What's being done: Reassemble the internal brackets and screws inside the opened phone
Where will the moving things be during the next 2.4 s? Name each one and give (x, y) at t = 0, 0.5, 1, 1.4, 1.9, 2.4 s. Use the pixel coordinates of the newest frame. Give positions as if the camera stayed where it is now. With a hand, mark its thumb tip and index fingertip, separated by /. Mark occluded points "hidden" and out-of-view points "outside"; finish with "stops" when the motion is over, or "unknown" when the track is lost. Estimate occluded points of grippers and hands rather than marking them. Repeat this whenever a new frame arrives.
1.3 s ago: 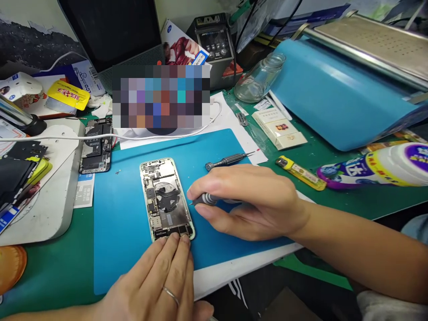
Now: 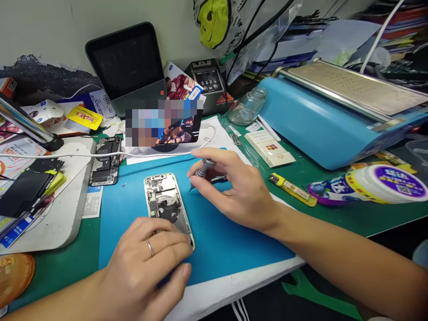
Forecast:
gray precision screwdriver with ringed grip: (203, 171) (204, 182) (200, 195) stops
left hand: (182, 261)/(197, 253) (174, 227)/(178, 214) (178, 232)/(184, 229) (180, 235)/(184, 234) (180, 235)/(185, 237) (181, 237)/(183, 232)
right hand: (194, 179)/(192, 156) (197, 190)/(203, 159) (194, 207)/(196, 178) (193, 208)/(196, 179) stops

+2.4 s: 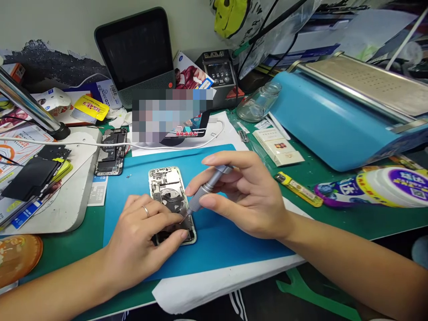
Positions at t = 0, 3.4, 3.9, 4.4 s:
gray precision screwdriver with ringed grip: (205, 188) hidden hidden (201, 278)
opened white phone chassis: (172, 205) (169, 201) (176, 196) (175, 195)
left hand: (182, 227)/(185, 222) (164, 257)/(177, 245) (158, 249)/(182, 245) (161, 251)/(176, 250)

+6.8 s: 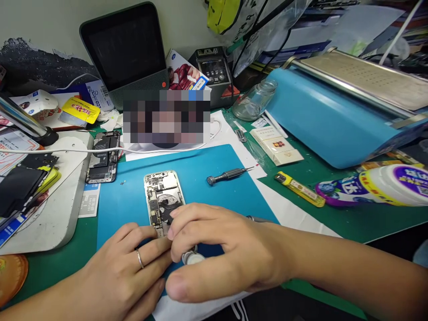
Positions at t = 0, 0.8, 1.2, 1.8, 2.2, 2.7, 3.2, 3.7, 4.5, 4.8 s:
gray precision screwdriver with ringed grip: (191, 258) (190, 253) (191, 260) (203, 219) (205, 222) (204, 215) (203, 217) (203, 224) stops
left hand: (161, 275)/(174, 270) (160, 271)/(178, 262) (161, 275)/(179, 260) (160, 272)/(181, 251) (171, 289)/(187, 251) (168, 283)/(181, 247) (172, 307)/(191, 255) (172, 308)/(189, 259) (170, 298)/(182, 259) (171, 294)/(181, 259)
right hand: (187, 273)/(174, 284) (185, 268)/(173, 280) (182, 281)/(167, 283) (209, 231)/(194, 200) (199, 227)/(187, 225) (198, 227)/(180, 222) (196, 233)/(180, 226) (199, 240)/(181, 237) stops

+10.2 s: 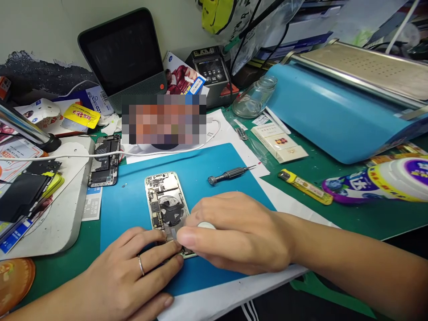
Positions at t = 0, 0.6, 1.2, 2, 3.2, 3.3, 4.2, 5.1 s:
gray precision screwdriver with ringed grip: (202, 228) (203, 226) (203, 228) (194, 223) (190, 225) (191, 225) (192, 221) (217, 194)
left hand: (167, 291)/(185, 260) (168, 289)/(186, 259) (169, 292)/(187, 260) (167, 291)/(185, 261) (161, 260)/(154, 271) (161, 258)/(151, 271) (158, 257)/(150, 272) (161, 267)/(175, 247)
right hand: (198, 249)/(177, 241) (199, 244)/(178, 238) (200, 244)/(180, 242) (202, 240)/(178, 235) (203, 238)/(177, 236) (204, 239)/(177, 236) (201, 232)/(178, 230) (208, 194)/(188, 194)

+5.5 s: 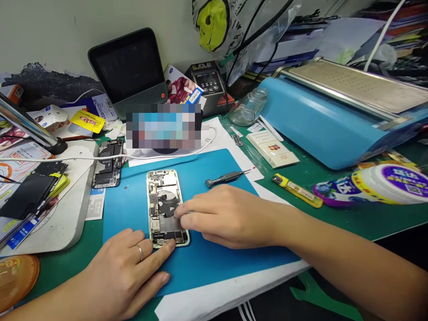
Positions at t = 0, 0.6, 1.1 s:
left hand: (165, 272)/(176, 246) (158, 263)/(172, 234) (161, 253)/(154, 207)
right hand: (196, 220)/(186, 228) (189, 219)/(185, 224) (186, 221)/(180, 225)

